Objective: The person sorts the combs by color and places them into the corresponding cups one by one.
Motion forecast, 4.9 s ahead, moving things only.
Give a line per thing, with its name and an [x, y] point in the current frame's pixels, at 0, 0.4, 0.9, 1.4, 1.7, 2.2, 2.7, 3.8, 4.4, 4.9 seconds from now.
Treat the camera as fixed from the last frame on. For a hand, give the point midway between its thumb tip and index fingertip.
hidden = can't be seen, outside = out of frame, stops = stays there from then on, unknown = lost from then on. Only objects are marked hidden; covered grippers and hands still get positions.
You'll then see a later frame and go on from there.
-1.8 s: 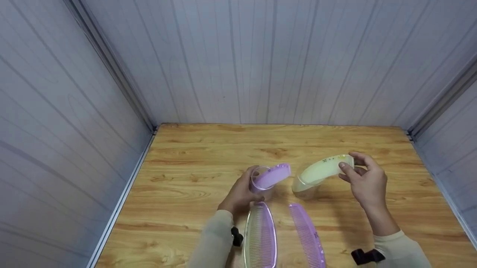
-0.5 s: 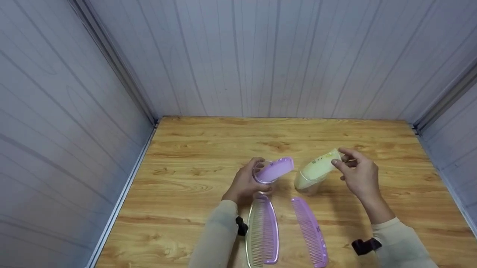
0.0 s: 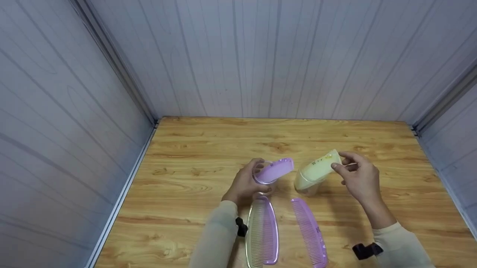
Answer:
right hand: [333, 158] [333, 167] [311, 178] [295, 186] [287, 191] [272, 202] [260, 206] [258, 208] [261, 209] [263, 207]

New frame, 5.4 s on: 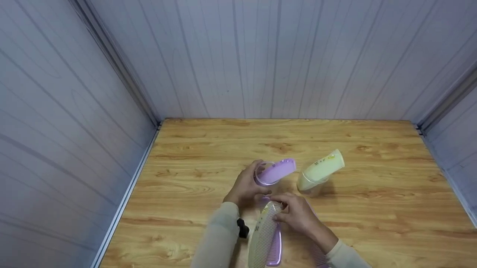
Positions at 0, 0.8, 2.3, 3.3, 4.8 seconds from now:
pale yellow comb: [262, 235] [269, 235] [293, 208] [326, 183] [339, 165]
right hand: [269, 206] [277, 208] [310, 191] [344, 170] [362, 158]

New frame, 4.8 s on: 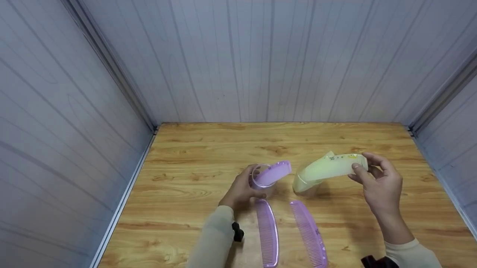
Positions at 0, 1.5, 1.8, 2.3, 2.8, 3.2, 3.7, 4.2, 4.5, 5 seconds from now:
pale yellow comb: [333, 167] [315, 168] stops
purple comb: [310, 234] [310, 234] [310, 234] [310, 234] [310, 234] [310, 234] [310, 234] [306, 231] [308, 230] [304, 226]
right hand: [354, 159] [333, 163] [337, 172] [334, 193] [327, 210] [321, 226] [315, 236] [310, 241] stops

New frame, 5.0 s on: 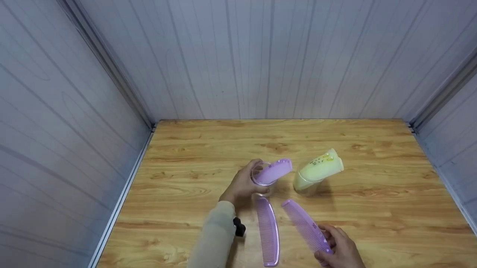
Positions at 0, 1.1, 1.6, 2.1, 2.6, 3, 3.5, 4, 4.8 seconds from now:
purple comb: [308, 227] [310, 222] [317, 210] [315, 198] [305, 184] [291, 178] [286, 173] [279, 171] [272, 171]
right hand: [314, 238] [324, 226] [334, 210] [335, 196] [321, 180] [309, 172] [298, 167] [290, 163] [280, 160]

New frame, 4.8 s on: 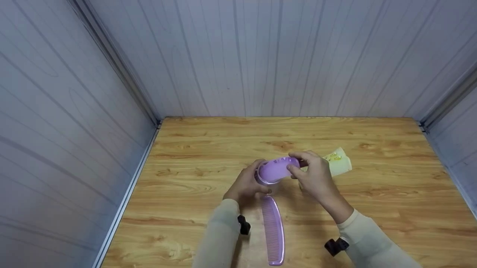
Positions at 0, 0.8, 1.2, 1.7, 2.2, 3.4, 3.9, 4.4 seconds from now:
right hand: [286, 159] [284, 156] [286, 155] [288, 157] [288, 172] [278, 227] [276, 234] [271, 235]

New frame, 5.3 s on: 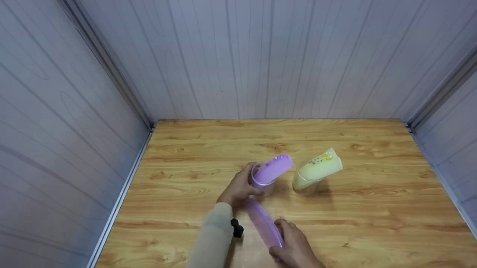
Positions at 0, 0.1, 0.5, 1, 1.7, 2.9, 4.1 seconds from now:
purple comb: [265, 227] [266, 227] [266, 225] [268, 220] [281, 207] [287, 181] [280, 170]
right hand: [270, 236] [270, 235] [274, 234] [280, 226] [294, 204] [302, 176] [289, 161]

